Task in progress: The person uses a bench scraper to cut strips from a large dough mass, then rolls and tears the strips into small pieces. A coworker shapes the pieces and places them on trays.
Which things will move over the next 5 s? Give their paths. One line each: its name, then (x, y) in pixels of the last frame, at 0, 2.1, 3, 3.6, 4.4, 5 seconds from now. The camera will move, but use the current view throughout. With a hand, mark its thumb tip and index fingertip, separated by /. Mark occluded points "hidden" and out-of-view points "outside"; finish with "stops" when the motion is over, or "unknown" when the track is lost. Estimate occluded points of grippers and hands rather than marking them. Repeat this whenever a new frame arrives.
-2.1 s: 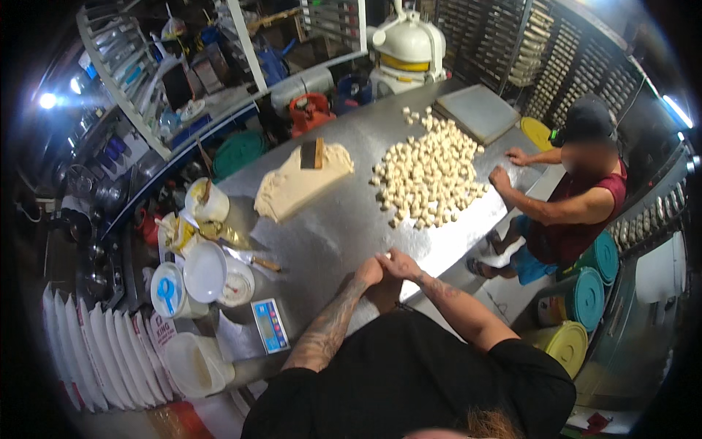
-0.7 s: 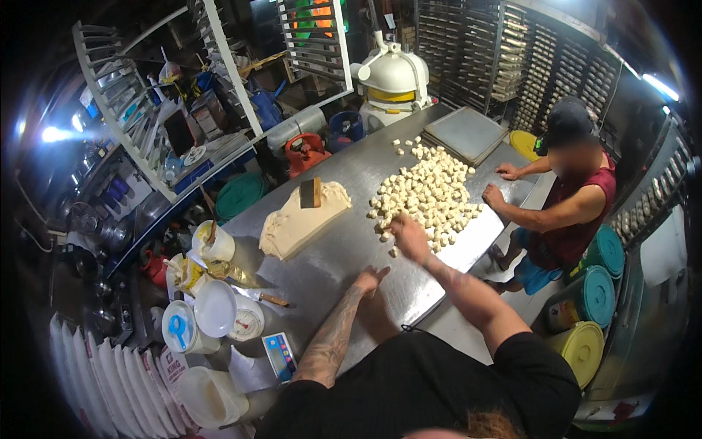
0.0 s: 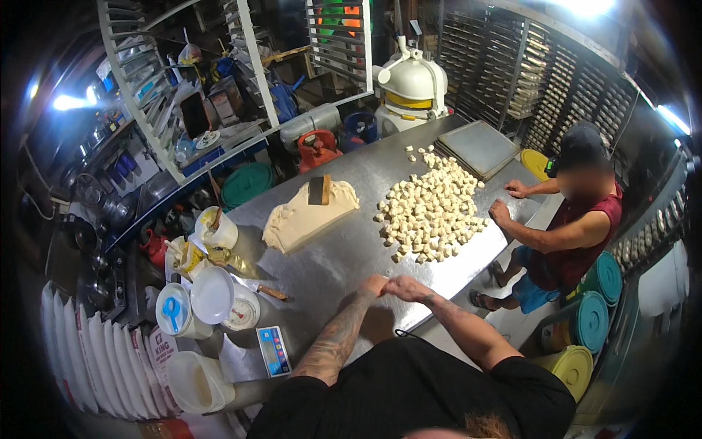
bench scraper with wooden handle: (319, 190) (319, 190) (319, 190) (319, 190) (325, 192) (281, 242)
left hand: (387, 284)/(382, 282) (392, 277)/(389, 272) (381, 265)/(383, 273) (347, 301)/(351, 299) (294, 251)/(280, 256) (300, 252)/(286, 255)
right hand: (384, 290)/(385, 286) (402, 240)/(401, 230) (410, 224)/(405, 214) (413, 207)/(416, 198) (328, 189)/(340, 188) (287, 238)/(282, 236)

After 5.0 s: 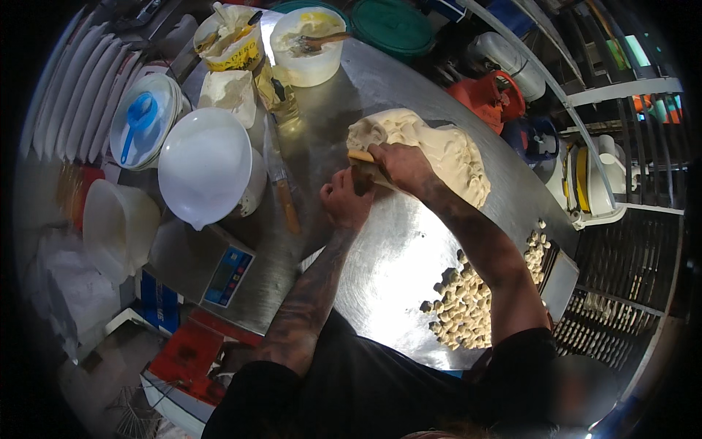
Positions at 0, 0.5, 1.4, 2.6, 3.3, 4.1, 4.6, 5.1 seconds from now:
bench scraper with wooden handle: (367, 166) (476, 215) (458, 170) stops
long dough strip: hidden (411, 189) (362, 282) (331, 313) (334, 309) (308, 283) (324, 297) (311, 287)
left hand: (370, 183)/(352, 167) (365, 179)/(352, 165) (306, 273)/(302, 258) (329, 319)/(331, 298) (377, 345)/(390, 335) (392, 323)/(390, 310) (375, 327)/(379, 319) (382, 328)/(389, 316)
right hand: (378, 164)/(375, 152) (487, 224)/(476, 214) (391, 317)/(405, 301) (349, 338)/(375, 323) (392, 346)/(392, 339) (382, 356)/(386, 349) (391, 334)/(390, 328) (398, 342)/(409, 335)

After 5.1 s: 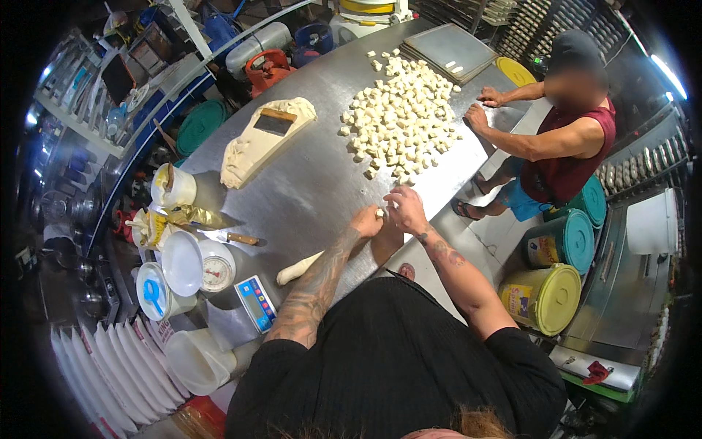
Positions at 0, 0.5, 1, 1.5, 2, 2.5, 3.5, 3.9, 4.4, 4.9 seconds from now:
long dough strip: (314, 260) (320, 258) (318, 259) (306, 266) (316, 262) (313, 262) (311, 263) (300, 268) stops
left hand: (381, 221)/(379, 212) (374, 222)/(370, 220) (370, 221)/(368, 209) (368, 214)/(363, 209) (367, 226)/(363, 225) (359, 222)/(360, 212) (355, 225)/(351, 220) (351, 205)/(342, 205) (354, 223)/(347, 222) (348, 217)/(340, 205)
right hand: (387, 210)/(388, 199) (371, 220)/(375, 224) (371, 220)/(375, 215) (374, 216)/(369, 203) (361, 216)/(368, 220) (362, 216)/(367, 212) (351, 214)/(360, 215) (347, 195)/(341, 182) (344, 212)/(354, 213) (345, 197)/(342, 187)

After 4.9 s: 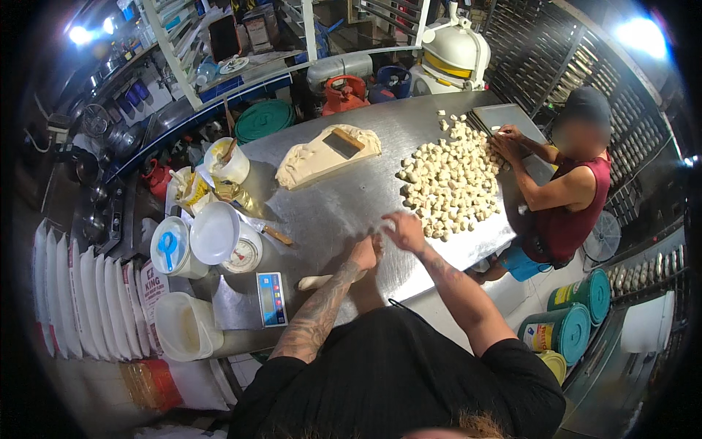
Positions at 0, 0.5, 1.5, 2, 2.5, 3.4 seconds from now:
left hand: (381, 251)/(377, 238) (380, 250)/(373, 250) (379, 248)/(371, 243) (373, 258)/(370, 256) (374, 256)/(371, 246) (370, 264)/(368, 248)
right hand: (387, 232)/(387, 222) (375, 257)/(376, 260) (379, 236)/(379, 223) (371, 250)/(374, 253) (375, 248)/(378, 242) (373, 259)/(375, 257)

